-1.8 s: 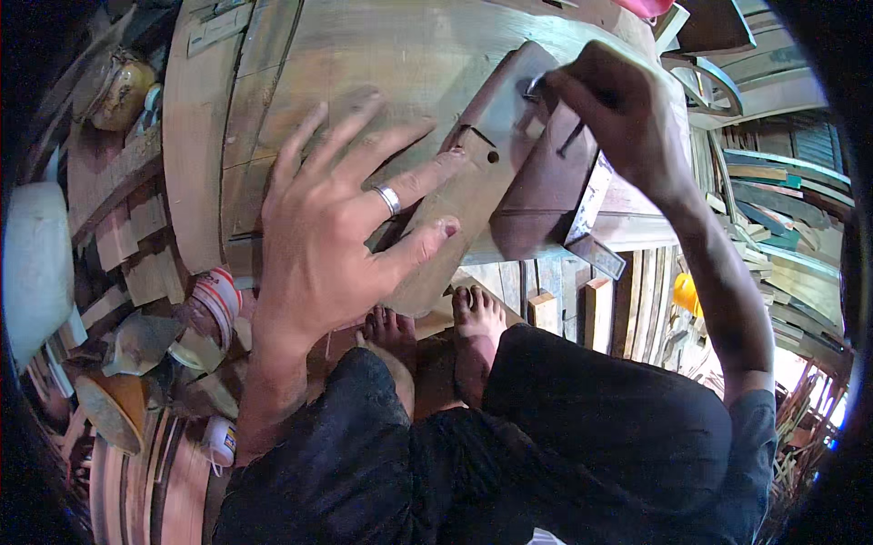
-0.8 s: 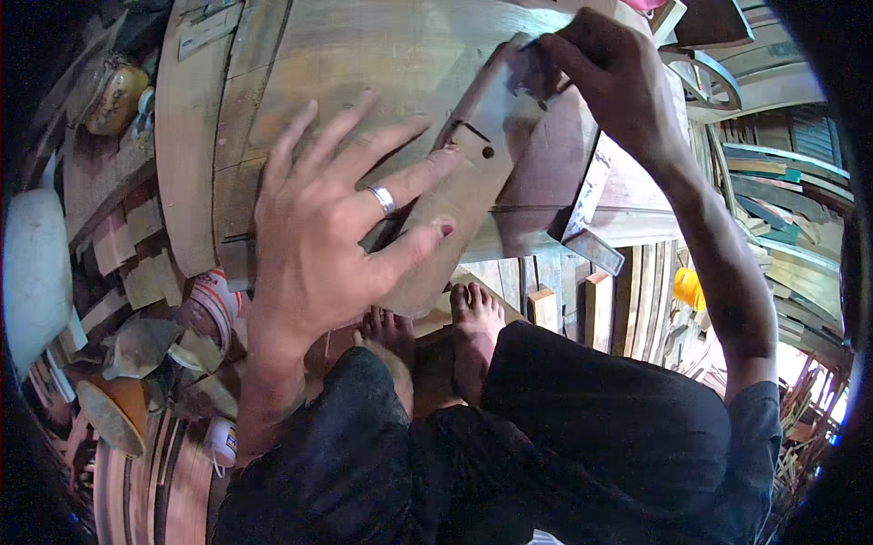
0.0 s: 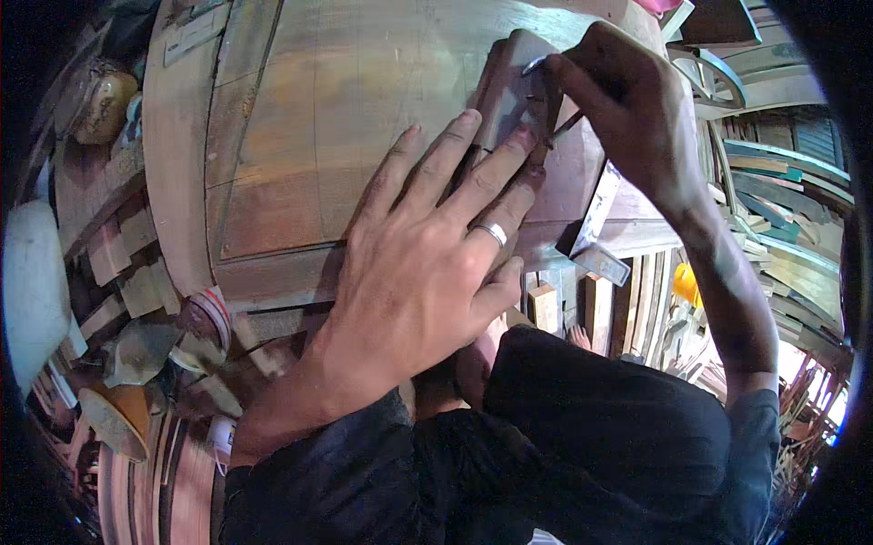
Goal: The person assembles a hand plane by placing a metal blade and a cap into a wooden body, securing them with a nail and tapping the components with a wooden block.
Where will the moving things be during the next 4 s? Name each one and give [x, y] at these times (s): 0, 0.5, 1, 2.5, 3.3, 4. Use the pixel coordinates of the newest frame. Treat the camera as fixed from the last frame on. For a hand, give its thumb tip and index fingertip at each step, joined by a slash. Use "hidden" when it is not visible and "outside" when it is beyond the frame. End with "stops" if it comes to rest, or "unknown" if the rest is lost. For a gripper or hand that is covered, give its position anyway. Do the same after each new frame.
wooden block with sandpaper-covered end: [505, 146] [502, 147] [507, 144] [508, 143] [527, 140] [499, 147]
curved metal handle: [554, 75] [556, 67] [549, 42] [562, 48] [583, 54] [550, 80]
left hand: [504, 266]/[524, 185] [499, 263]/[513, 190] [509, 260]/[512, 190] [511, 260]/[521, 182] [524, 257]/[538, 175] [506, 261]/[518, 187]
right hand: [562, 58]/[591, 72] [569, 59]/[597, 71] [558, 39]/[584, 61] [564, 43]/[586, 56] [570, 46]/[590, 62] [559, 80]/[579, 91]

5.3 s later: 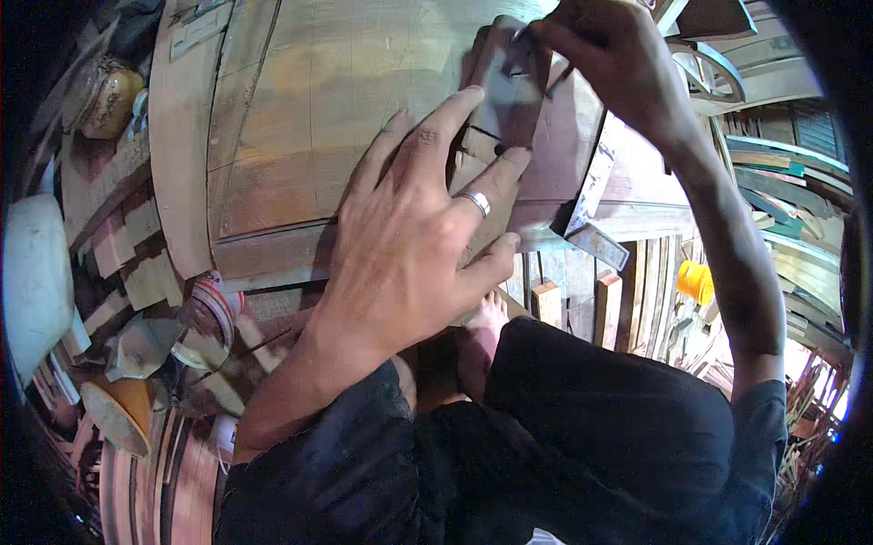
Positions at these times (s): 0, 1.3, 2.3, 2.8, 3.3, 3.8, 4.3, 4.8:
wooden block with sandpaper-covered end: [490, 147] [501, 154] [488, 156] [477, 153] [467, 169] [463, 182] stops
curved metal handle: [540, 40] [539, 55] [527, 53] [573, 13] [509, 61] [485, 152] [478, 166] [482, 174]
left hand: [495, 239]/[491, 168] [506, 246]/[520, 171] [496, 247]/[503, 170] [484, 242]/[503, 156] [437, 162]/[426, 95] [432, 177]/[421, 125] [404, 171]/[393, 106] [422, 193]/[405, 97]
right hand: [533, 33]/[553, 45] [536, 50]/[558, 59] [527, 45]/[550, 52] outside/[575, 0] [527, 60]/[517, 45] [489, 187]/[497, 129] [487, 188]/[474, 45] [492, 198]/[483, 67]

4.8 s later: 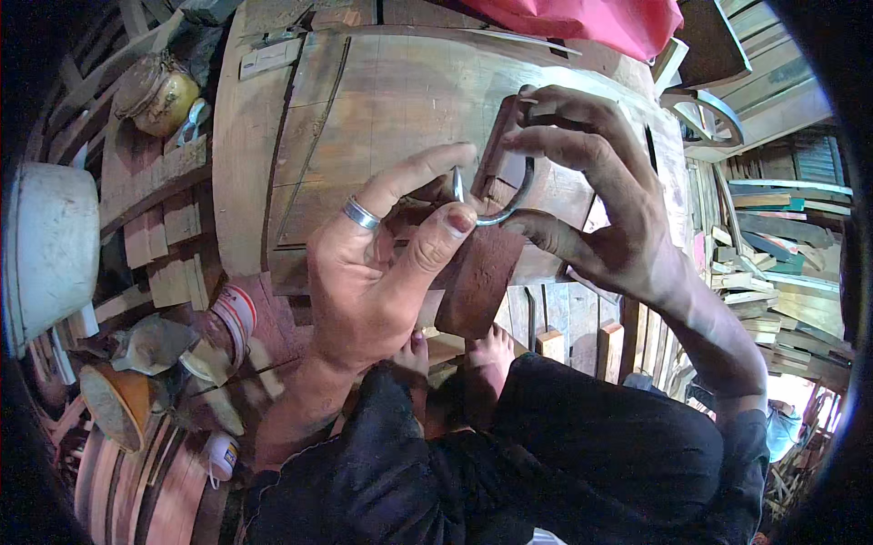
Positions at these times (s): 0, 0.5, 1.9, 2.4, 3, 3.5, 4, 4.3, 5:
wooden block with sandpaper-covered end: [496, 215] [496, 215] [492, 193] stops
curved metal handle: [507, 211] [504, 211] [545, 139] [543, 144] [525, 166] [538, 148] [532, 156] [543, 145] [532, 157]
left hand: [465, 220]/[456, 149] [463, 219]/[458, 158] [461, 282]/[486, 206] stops
right hand: [512, 232]/[513, 132] [512, 231]/[506, 172] [553, 180]/[535, 133] [558, 188]/[538, 140] [549, 204]/[526, 157] [563, 177]/[548, 129] [564, 180]/[547, 135] [567, 179]/[551, 129] [567, 182]/[551, 137]

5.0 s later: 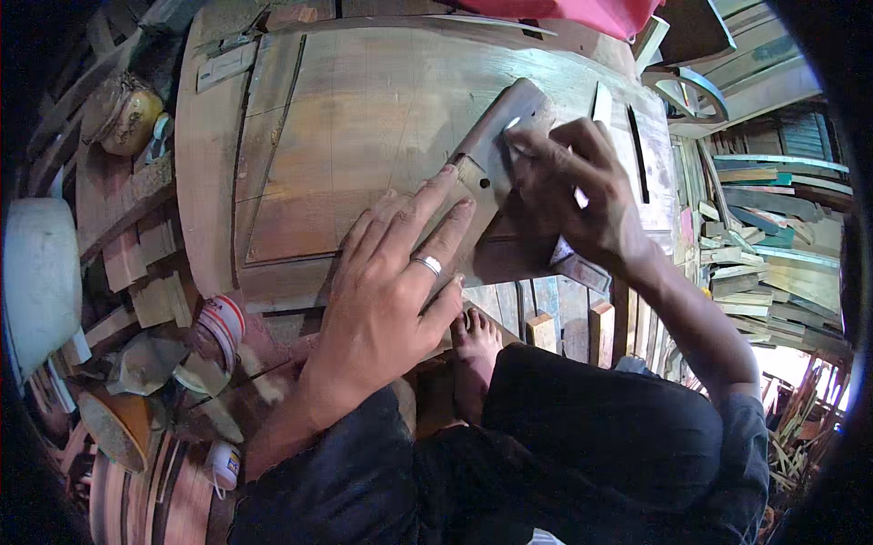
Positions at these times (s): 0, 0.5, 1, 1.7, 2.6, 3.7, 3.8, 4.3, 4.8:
curved metal handle: [513, 147] [524, 130] [529, 114] [497, 159] [515, 132] [486, 157] [527, 114] [527, 117] [493, 152]
right hand: [551, 172]/[532, 125] [550, 168]/[524, 121] [547, 160]/[524, 113] [549, 171]/[509, 131] [557, 147]/[544, 127] [540, 168]/[520, 149] [556, 147]/[539, 125] [555, 140]/[538, 124] [545, 163]/[529, 146]

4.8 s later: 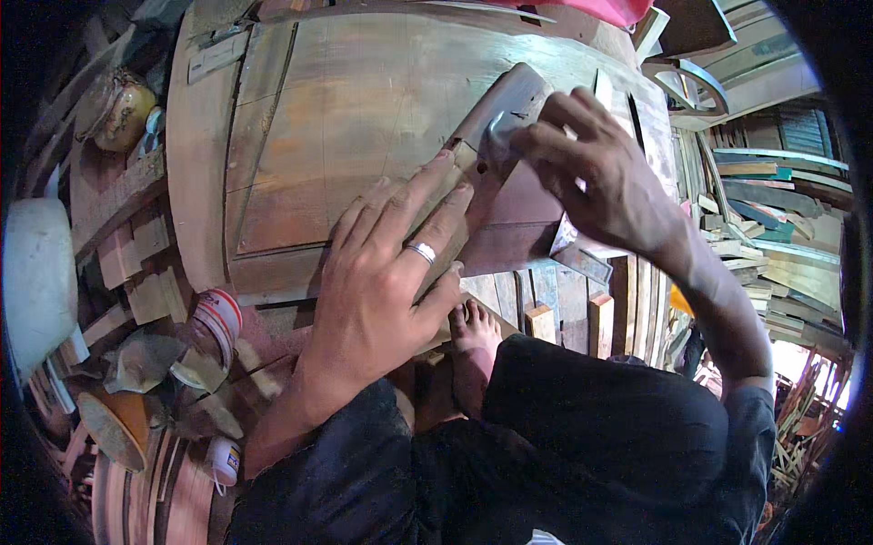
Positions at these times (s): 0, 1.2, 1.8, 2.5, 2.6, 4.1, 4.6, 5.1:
wooden block with sandpaper-covered end: [465, 173] [460, 178] [443, 165] [467, 190] [470, 187] [466, 179] stops
curved metal handle: [494, 140] [557, 86] [529, 110] [511, 182] [519, 172] [551, 113] [546, 111] [511, 151]
left hand: [445, 270]/[467, 185] [434, 259]/[439, 166] [385, 239]/[422, 174] [420, 255]/[428, 170] [414, 262]/[432, 168] [416, 265]/[457, 164] unknown
right hand: [547, 151]/[531, 134] [581, 101]/[560, 83] [562, 137]/[544, 115] [554, 205]/[531, 180] [560, 190]/[540, 163] [570, 167]/[552, 140] [573, 160]/[555, 141] [554, 177]/[539, 152]

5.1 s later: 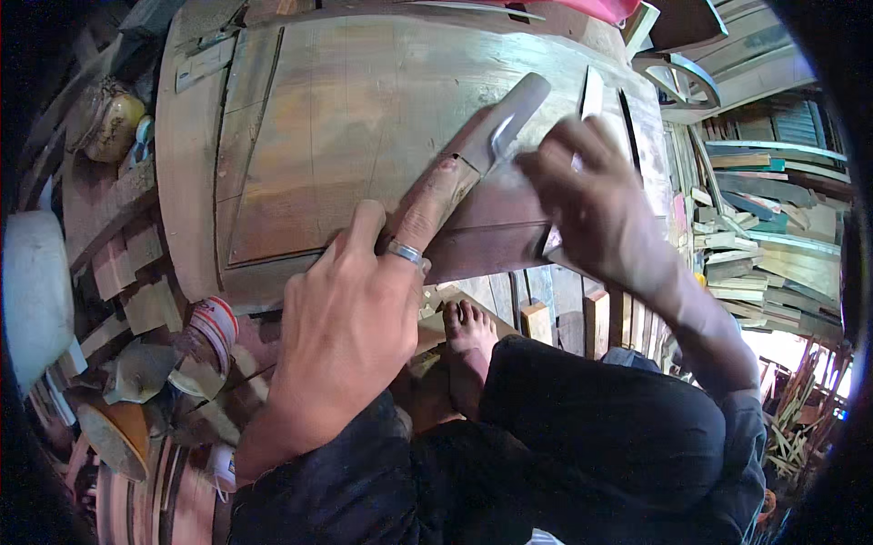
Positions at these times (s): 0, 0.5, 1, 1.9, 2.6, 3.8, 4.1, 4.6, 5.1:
curved metal handle: [501, 153] [570, 111] [509, 134] [544, 104] [490, 171] [540, 114] [541, 104] [514, 131] [498, 158]
right hand: [545, 177]/[529, 153] [586, 129]/[574, 99] [558, 165]/[511, 112] [545, 172]/[520, 103] [538, 194]/[498, 141] [563, 147]/[545, 118] [554, 163]/[534, 124] [558, 171]/[528, 132] [547, 168]/[519, 136]

